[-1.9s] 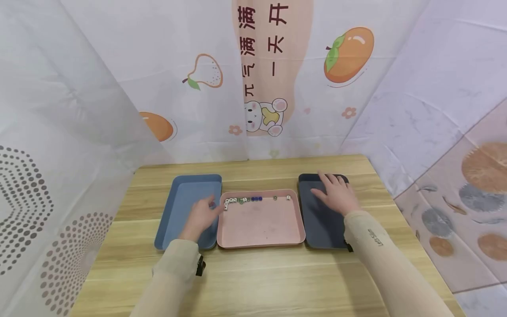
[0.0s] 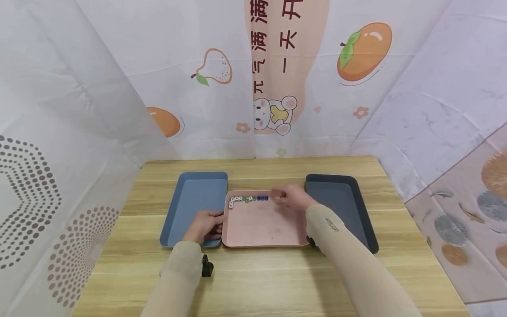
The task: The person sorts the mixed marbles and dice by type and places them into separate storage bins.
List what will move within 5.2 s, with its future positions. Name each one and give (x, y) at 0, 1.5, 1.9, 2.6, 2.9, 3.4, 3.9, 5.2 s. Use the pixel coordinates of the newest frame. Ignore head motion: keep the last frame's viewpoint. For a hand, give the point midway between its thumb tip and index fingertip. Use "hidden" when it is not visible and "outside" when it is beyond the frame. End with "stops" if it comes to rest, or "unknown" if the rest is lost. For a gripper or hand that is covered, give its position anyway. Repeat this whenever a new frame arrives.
blue marble: (266, 198) (266, 198) (266, 198) (266, 198) (266, 198) (265, 199) (264, 202) (277, 198)
right hand: (272, 196) (268, 203) (267, 204) (266, 202) (265, 202) (264, 203) (261, 205) (277, 199)

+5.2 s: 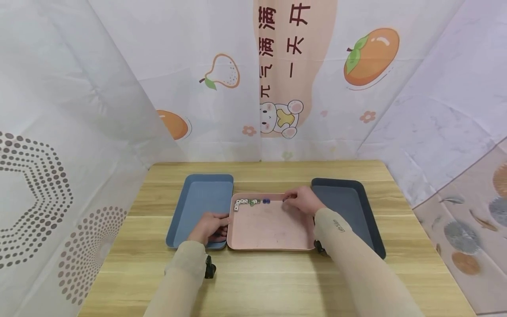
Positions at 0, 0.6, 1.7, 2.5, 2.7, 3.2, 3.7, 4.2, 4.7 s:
blue marble: (283, 201) hidden (327, 194) (325, 200) (325, 201) (324, 201) (325, 200) (315, 201) (315, 201)
right hand: (283, 202) (310, 189) (329, 195) (326, 201) (326, 202) (326, 202) (327, 201) (333, 196) (331, 185)

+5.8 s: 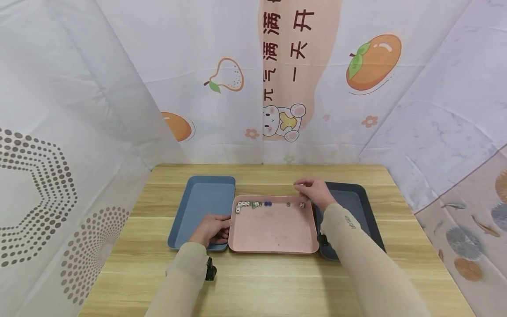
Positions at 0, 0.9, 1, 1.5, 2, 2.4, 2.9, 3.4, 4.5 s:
right hand: (293, 187) (273, 201) (272, 202) (270, 206) (268, 208) (266, 209) (263, 212) (261, 216) (274, 205)

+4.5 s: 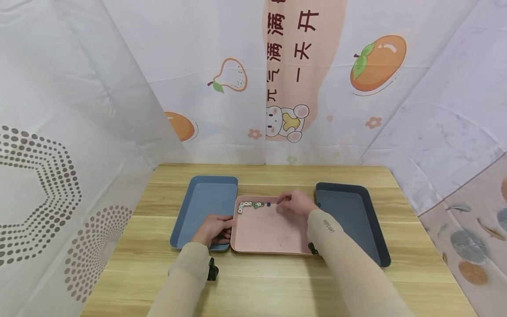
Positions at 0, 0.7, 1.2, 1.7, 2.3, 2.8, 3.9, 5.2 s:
blue marble: (277, 204) (313, 191) (327, 192) (330, 197) (329, 203) (326, 206) (322, 208) hidden
right hand: (277, 206) (314, 192) (327, 194) (331, 199) (331, 204) (328, 208) (331, 208) (319, 186)

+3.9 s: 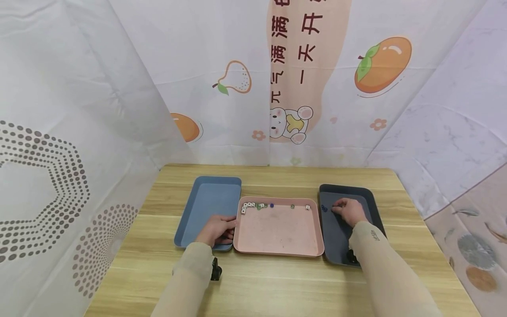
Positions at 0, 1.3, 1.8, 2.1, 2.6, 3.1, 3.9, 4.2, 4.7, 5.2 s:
right hand: (334, 209) (323, 188) (313, 186) (307, 186) (299, 192) (295, 199) (290, 209) (288, 208) (289, 207) (293, 209)

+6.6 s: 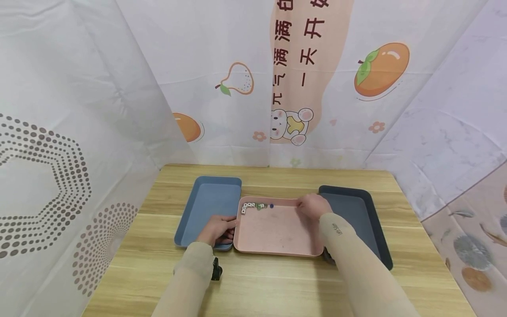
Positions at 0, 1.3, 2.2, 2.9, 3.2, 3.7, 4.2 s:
green glass marble: hidden (328, 199) (335, 207) (333, 211) stops
right hand: (297, 209) (328, 201) (337, 208) (335, 212) stops

